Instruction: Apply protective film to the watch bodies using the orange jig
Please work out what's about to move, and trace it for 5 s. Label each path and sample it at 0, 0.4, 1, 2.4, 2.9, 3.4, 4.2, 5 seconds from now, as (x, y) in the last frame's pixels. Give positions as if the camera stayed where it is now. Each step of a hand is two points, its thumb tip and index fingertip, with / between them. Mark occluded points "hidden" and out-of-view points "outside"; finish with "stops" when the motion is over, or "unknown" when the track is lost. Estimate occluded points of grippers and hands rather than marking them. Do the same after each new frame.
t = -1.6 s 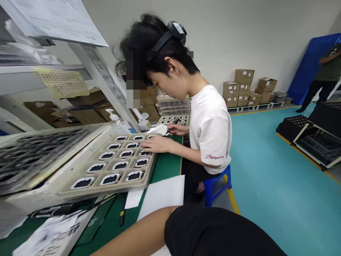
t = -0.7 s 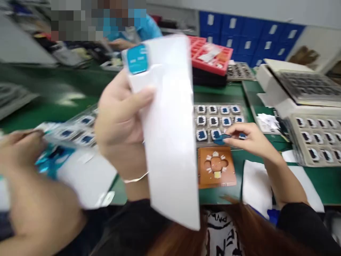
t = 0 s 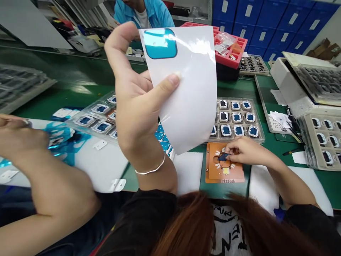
white backing sheet: (184, 89) (194, 94) (197, 94) (187, 92) (174, 87) (181, 103) (186, 115) (204, 122)
blue protective film: (160, 43) (175, 45) (178, 46) (167, 43) (147, 38) (162, 67) (174, 90) (189, 98)
silver watch body: (224, 117) (224, 117) (224, 117) (224, 117) (224, 117) (224, 117) (240, 130) (233, 153)
left hand: (187, 80)/(134, 27) (191, 90)/(157, 31) (196, 91)/(161, 31) (182, 85)/(145, 24) (163, 82)/(123, 15) unknown

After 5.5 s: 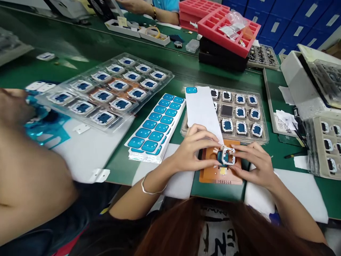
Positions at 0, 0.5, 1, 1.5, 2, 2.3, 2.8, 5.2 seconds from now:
white backing sheet: (202, 114) (202, 114) (202, 114) (202, 114) (203, 118) (197, 119) (184, 133) hidden
blue protective film: (222, 158) (229, 158) (237, 157) (246, 157) (256, 147) (240, 132) hidden hidden
blue protective film: (191, 90) (191, 90) (191, 90) (191, 90) (187, 92) (178, 88) hidden (224, 157)
silver watch body: (229, 156) (223, 158) (225, 160) (246, 158) (256, 148) (242, 132) hidden (227, 111)
left hand: (222, 166)/(223, 150) (224, 169)/(224, 148) (229, 175)/(229, 150) (229, 179)/(236, 155) (196, 118)/(180, 104) (194, 119)/(182, 102) (139, 102)/(178, 110) (168, 192)/(166, 192)
right hand: (233, 165)/(231, 157) (228, 167)/(226, 159) (228, 169)/(228, 157) (253, 169)/(244, 149) (265, 153)/(247, 140) (242, 139)/(241, 124) (227, 111)/(225, 108) (228, 153)/(222, 154)

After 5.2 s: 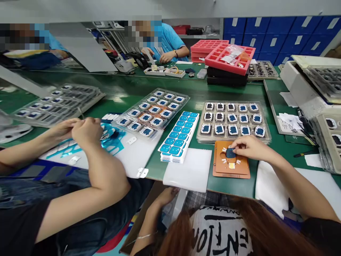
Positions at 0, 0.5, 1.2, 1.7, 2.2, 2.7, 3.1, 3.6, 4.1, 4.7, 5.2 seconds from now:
silver watch body: (231, 107) (231, 107) (231, 107) (233, 107) (243, 140) (246, 154) (240, 157) (233, 158) (231, 157) (231, 157) (238, 143)
left hand: (189, 190)/(187, 192) (222, 167)/(216, 169) (231, 173)/(232, 161) (227, 181)/(233, 163) (228, 177)/(234, 163) (230, 179)/(233, 162) (231, 178)/(232, 162) (232, 165)/(230, 148) (230, 162)/(233, 148) (230, 163)/(232, 148) (223, 148)/(225, 136)
right hand: (235, 150)/(230, 152) (238, 155)/(236, 155) (232, 132)/(230, 131) (226, 109)/(227, 109) (239, 140)/(236, 131) (243, 158)/(241, 146) (245, 159)/(240, 154) (239, 165)/(234, 155) (236, 162)/(232, 153) (235, 164)/(234, 156) (242, 148)/(240, 144)

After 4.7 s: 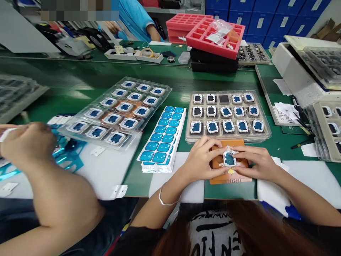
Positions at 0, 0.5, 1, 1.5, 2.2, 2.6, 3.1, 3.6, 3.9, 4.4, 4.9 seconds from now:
blue protective film: (171, 131) (171, 131) (171, 131) hidden hidden hidden (226, 144) (233, 158) (231, 159) stops
silver watch body: (230, 159) (236, 143) (226, 98) stops
left hand: (230, 167)/(231, 150) (222, 152)/(222, 136) (213, 144)/(213, 140) (236, 184)/(232, 168) (235, 180)/(233, 166) (234, 179)/(232, 168) (231, 184)/(232, 169) (228, 173)/(231, 165) (227, 172)/(229, 164) (227, 169)/(226, 162) (230, 179)/(231, 165)
right hand: (235, 168)/(233, 158) (243, 149)/(240, 145) (225, 97)/(227, 100) (174, 135)/(168, 132) (175, 137)/(171, 128) (170, 133)/(171, 128) (231, 146)/(226, 150) (242, 163)/(236, 166) (240, 164)/(234, 167) (234, 171)/(229, 164) (239, 155)/(236, 154)

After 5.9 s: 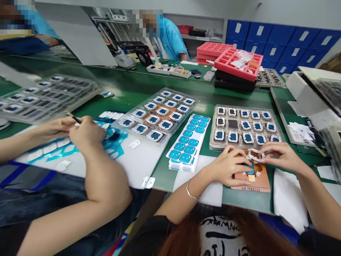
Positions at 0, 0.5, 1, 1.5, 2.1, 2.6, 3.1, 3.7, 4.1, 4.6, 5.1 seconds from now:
blue protective film: (193, 142) (193, 142) (193, 142) (193, 142) (193, 142) (193, 142) (193, 142) (198, 140) (202, 139) (249, 166) (250, 170)
silver watch body: (254, 155) (256, 158) (258, 161) (250, 165) (248, 165) (254, 146) (242, 134) (232, 124) stops
left hand: (249, 186)/(251, 173) (249, 184)/(251, 172) (247, 166)/(245, 167) (250, 177)/(246, 159) (249, 176)/(247, 161) (252, 181)/(254, 171) (252, 185)/(249, 172) (251, 185)/(252, 173) (250, 184)/(250, 173) (244, 172)/(243, 172) (251, 185)/(249, 172)
right hand: (258, 158)/(256, 154) (260, 167)/(257, 160) (265, 167)/(257, 158) (254, 174)/(251, 164) (252, 175)/(250, 166) (255, 149)/(257, 146) (216, 128)/(217, 129) (195, 151)/(192, 143) (206, 141)/(207, 139) (260, 172)/(253, 175) (256, 161)/(248, 164)

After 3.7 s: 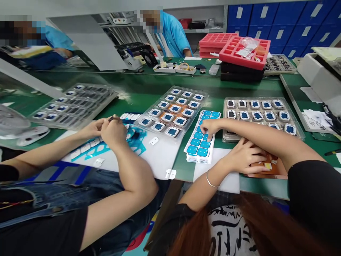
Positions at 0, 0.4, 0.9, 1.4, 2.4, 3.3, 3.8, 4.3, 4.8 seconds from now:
blue protective film: (213, 133) (218, 130) (266, 154) (267, 158) (266, 156) (266, 156) hidden hidden hidden
silver watch body: (231, 114) (231, 114) (231, 114) (231, 114) (258, 131) (274, 150) (266, 153) (265, 154) (273, 146)
left hand: (269, 172)/(268, 161) (267, 171)/(267, 161) (262, 160)/(260, 159) (269, 171)/(266, 160) (268, 172)/(268, 160) (266, 167)/(265, 161) (267, 164)/(264, 146) (266, 163)/(264, 149) (270, 158)/(265, 143)
right hand: (210, 143)/(206, 135) (222, 132)/(223, 130) (277, 159)/(270, 162) (273, 149)/(265, 152) (265, 135)/(256, 135) (280, 156)/(275, 148) (270, 163)/(270, 154) (268, 164)/(269, 156) (273, 154)/(275, 141)

